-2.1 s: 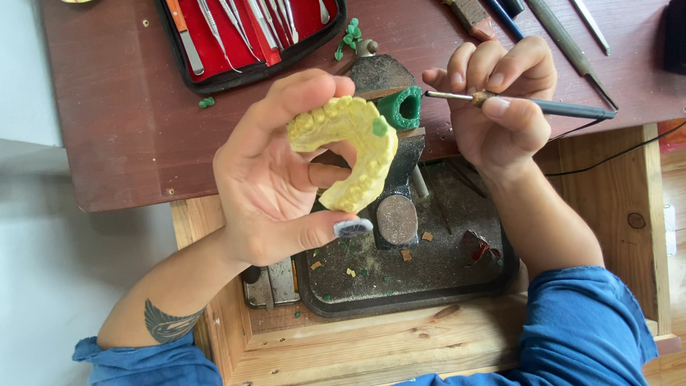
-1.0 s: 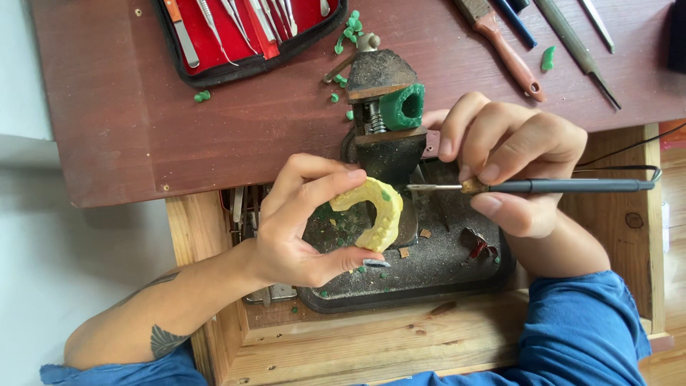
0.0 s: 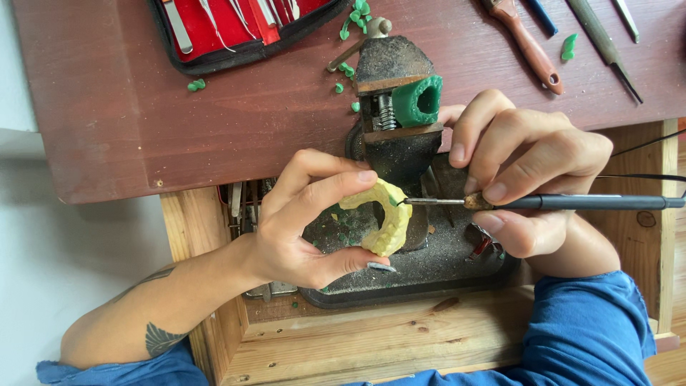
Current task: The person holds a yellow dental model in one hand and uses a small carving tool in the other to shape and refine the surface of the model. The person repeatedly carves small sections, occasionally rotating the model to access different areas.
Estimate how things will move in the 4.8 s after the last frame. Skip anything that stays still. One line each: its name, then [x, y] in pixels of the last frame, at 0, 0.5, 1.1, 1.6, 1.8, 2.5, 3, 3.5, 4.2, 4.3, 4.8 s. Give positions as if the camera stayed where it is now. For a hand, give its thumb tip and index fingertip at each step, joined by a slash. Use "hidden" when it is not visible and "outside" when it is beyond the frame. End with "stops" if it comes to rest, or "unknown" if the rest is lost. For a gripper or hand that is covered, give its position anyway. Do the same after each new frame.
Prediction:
yellow dental model: [390, 210] [390, 211] [390, 215] [363, 218] stops
left hand: [386, 263]/[367, 177] [384, 262]/[365, 179] [372, 265]/[372, 182] [320, 250]/[375, 209] stops
right hand: [483, 213]/[494, 198] [482, 213]/[497, 200] [498, 209]/[512, 193] [486, 215]/[493, 202] [484, 215]/[492, 202] [481, 214]/[492, 202] [482, 209]/[492, 197] [484, 207]/[491, 191] [482, 209]/[490, 194] [480, 211]/[493, 198] [483, 208]/[489, 193]

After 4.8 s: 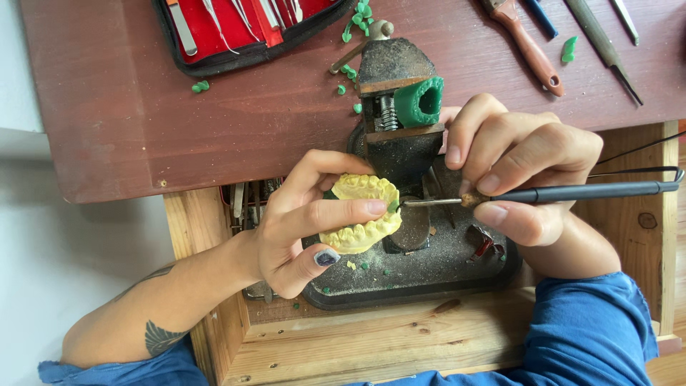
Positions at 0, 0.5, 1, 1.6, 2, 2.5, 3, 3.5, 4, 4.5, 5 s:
yellow dental model: [362, 217] [362, 216] [361, 217] [353, 210] [376, 206] [382, 207] [335, 198] [332, 213] [295, 196] [312, 197] [361, 209]
corded wax carving pen: [536, 195] [540, 193] [538, 192] [552, 114] [546, 105] stops
left hand: [322, 249]/[378, 207] [321, 249]/[376, 208] [320, 248]/[377, 209] [302, 232]/[363, 198] [358, 256]/[347, 197] [361, 237]/[361, 188] [356, 221]/[327, 177] [343, 209]/[337, 195] [334, 195]/[307, 167] [323, 225]/[319, 184] [375, 249]/[348, 198]
right hand: [484, 208]/[490, 193] [487, 206]/[495, 190] [485, 205]/[496, 187] [525, 123]/[538, 97] [518, 114]/[528, 86] [515, 111]/[526, 86] stops

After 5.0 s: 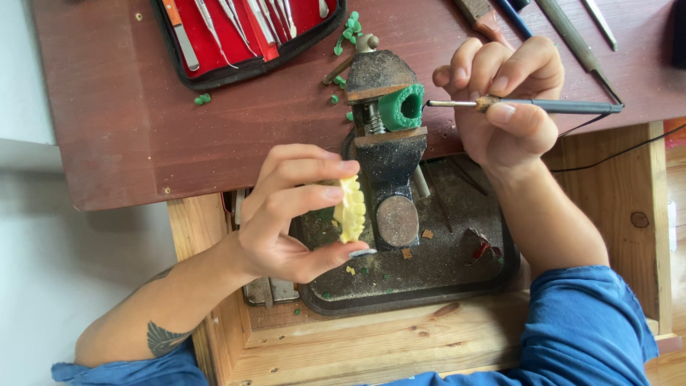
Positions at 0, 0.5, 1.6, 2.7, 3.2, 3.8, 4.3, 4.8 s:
yellow dental model: [350, 207] [361, 206] [356, 220] [346, 222] stops
corded wax carving pen: [523, 105] [523, 104] [516, 204] [501, 216] stops
left hand: [365, 245]/[337, 196] [375, 248]/[349, 188] [354, 255]/[357, 202] [317, 237]/[358, 206] stops
right hand: [495, 112]/[505, 89] [495, 112]/[505, 89] [470, 217]/[487, 201] [445, 234]/[457, 218] [445, 232]/[456, 219] stops

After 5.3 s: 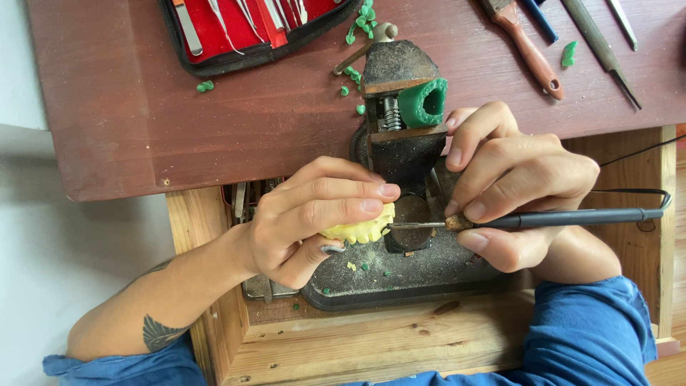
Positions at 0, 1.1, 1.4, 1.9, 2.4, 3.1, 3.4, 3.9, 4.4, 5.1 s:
yellow dental model: [360, 225] [359, 229] [366, 233] [384, 219] stops
corded wax carving pen: [522, 220] [549, 106] stops
left hand: [327, 242]/[373, 209] [331, 259]/[372, 218] [357, 277]/[367, 222] [391, 268]/[383, 218] [395, 271]/[378, 225] [374, 245]/[373, 227] [373, 240]/[373, 228] stops
right hand: [462, 233]/[474, 219] [527, 113]/[535, 89] [520, 109]/[530, 88] stops

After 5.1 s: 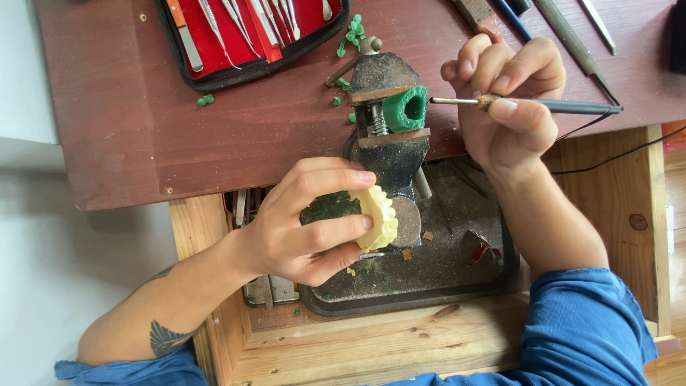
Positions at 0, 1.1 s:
left hand: [362, 239]/[363, 227] [348, 254]/[359, 224]

